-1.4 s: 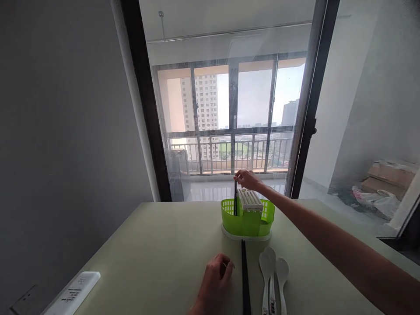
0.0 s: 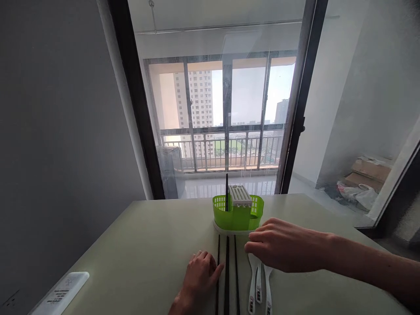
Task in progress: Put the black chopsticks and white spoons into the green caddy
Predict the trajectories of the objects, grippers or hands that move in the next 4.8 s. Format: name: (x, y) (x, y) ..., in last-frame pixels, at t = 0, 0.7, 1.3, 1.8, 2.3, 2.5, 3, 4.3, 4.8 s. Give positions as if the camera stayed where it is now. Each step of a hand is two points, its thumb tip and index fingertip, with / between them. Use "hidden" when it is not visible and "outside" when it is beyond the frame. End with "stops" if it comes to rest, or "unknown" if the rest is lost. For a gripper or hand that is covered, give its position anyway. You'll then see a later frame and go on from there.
pair of black chopsticks: (218, 273) (189, 250) (186, 254) (228, 245) (222, 245) (220, 245) (223, 242) (225, 196) hidden
left hand: (221, 265)/(216, 273) (186, 254)/(185, 259) (187, 249)/(190, 251) (231, 248)/(232, 244) (225, 249)/(226, 246) (223, 250)/(224, 248) (223, 262)/(226, 263) (217, 256)/(220, 262) (232, 273)/(224, 271)
right hand: (257, 250)/(261, 258) (273, 267)/(277, 277) unknown

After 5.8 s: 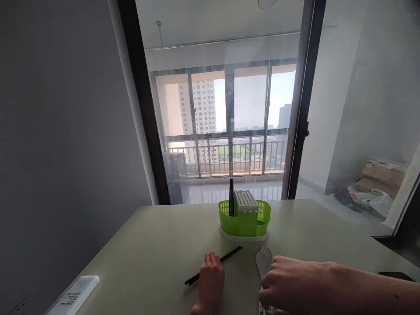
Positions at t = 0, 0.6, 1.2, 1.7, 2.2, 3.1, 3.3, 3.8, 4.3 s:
pair of black chopsticks: (213, 266) (223, 254) (230, 250) (231, 256) (228, 254) (230, 197) (229, 199) (230, 198) hidden
left hand: (217, 264)/(219, 264) (217, 259)/(226, 257) (231, 256)/(235, 256) (237, 261)/(241, 260) (232, 256)/(236, 255) (236, 275)/(228, 253) (237, 277)/(232, 260) (240, 281)/(238, 271) (237, 279)/(241, 274)
right hand: outside (276, 288)/(268, 285) (225, 232)/(232, 244) (228, 237)/(230, 252) (223, 226)/(227, 231) (225, 178)/(231, 181) (222, 182)/(228, 185) (225, 182)/(226, 180) (247, 223)/(246, 226)

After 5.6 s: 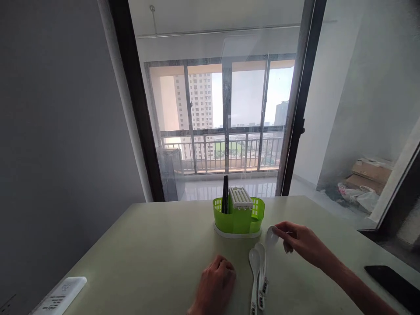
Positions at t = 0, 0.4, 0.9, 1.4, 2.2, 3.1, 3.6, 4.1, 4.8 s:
white soup spoon: (268, 252) (241, 198) (221, 197) (222, 207) (223, 208) (229, 208) stops
white soup spoon: (255, 276) (255, 276) (255, 276) (255, 276) (255, 276) (255, 276) (250, 266) (236, 270) (215, 214)
left hand: (230, 275)/(234, 274) (226, 268)/(230, 272) (213, 237)/(214, 244) (210, 232)/(211, 240) (210, 233)/(211, 240) (245, 257)/(242, 250) (259, 265)/(254, 256) (243, 263)/(241, 258) (203, 191)/(203, 192)
right hand: (274, 228)/(273, 235) (255, 187)/(253, 186) (230, 197)/(228, 195) (230, 210)/(224, 210) (234, 212)/(225, 210) (267, 229)/(262, 228) (271, 232)/(266, 233) (271, 236)/(265, 236) (271, 236)/(265, 237)

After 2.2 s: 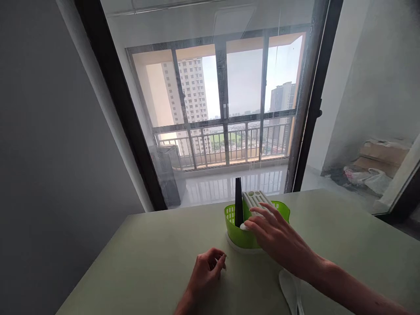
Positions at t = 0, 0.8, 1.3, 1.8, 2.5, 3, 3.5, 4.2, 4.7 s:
white soup spoon: (288, 290) (288, 290) (281, 289) (264, 294) (238, 241) (235, 211) (236, 217) (237, 222) (237, 222)
left hand: (227, 255)/(228, 261) (277, 285)/(269, 273) (297, 295)/(287, 280) (274, 292)/(269, 282) (220, 214)/(216, 211) (225, 206)/(227, 199) (234, 219)/(240, 213) (234, 231)/(240, 217) (316, 300)/(304, 269)
right hand: (259, 229)/(246, 229) (297, 242)/(289, 240) (304, 247)/(296, 247) (303, 251)/(294, 249) (303, 251)/(295, 251) stops

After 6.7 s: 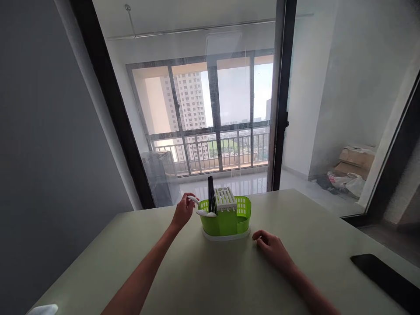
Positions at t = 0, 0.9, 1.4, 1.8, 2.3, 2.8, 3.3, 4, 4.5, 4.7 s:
green utensil caddy: (225, 217) (225, 217) (225, 217) (225, 219) (246, 213) (267, 206) stops
white soup spoon: (196, 201) (243, 196) stops
left hand: (193, 201)/(195, 199) (188, 212)/(187, 203) (171, 240)/(172, 237) (172, 255)/(177, 253) (175, 263)/(180, 265) (175, 264)/(181, 266) (175, 264)/(181, 266) (177, 267)/(183, 269) (179, 268)/(186, 271) (179, 268)/(186, 272)
right hand: (259, 240)/(253, 241) (259, 241)/(254, 242) (248, 235)/(245, 222) (243, 229)/(240, 227) (264, 224)/(262, 220) (286, 215)/(284, 211) (276, 235)/(272, 235) (252, 251)/(248, 255) stops

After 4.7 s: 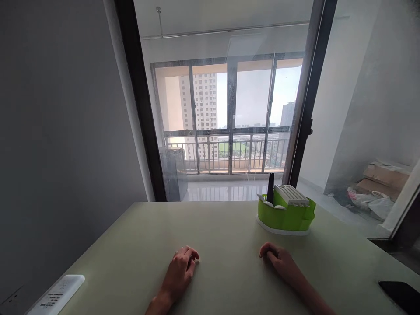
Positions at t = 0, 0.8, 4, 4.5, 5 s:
green utensil caddy: (285, 212) (285, 212) (285, 213) (272, 217) (257, 222)
right hand: (267, 254)/(262, 258) (267, 254)/(262, 258) (290, 236)/(294, 224) unknown

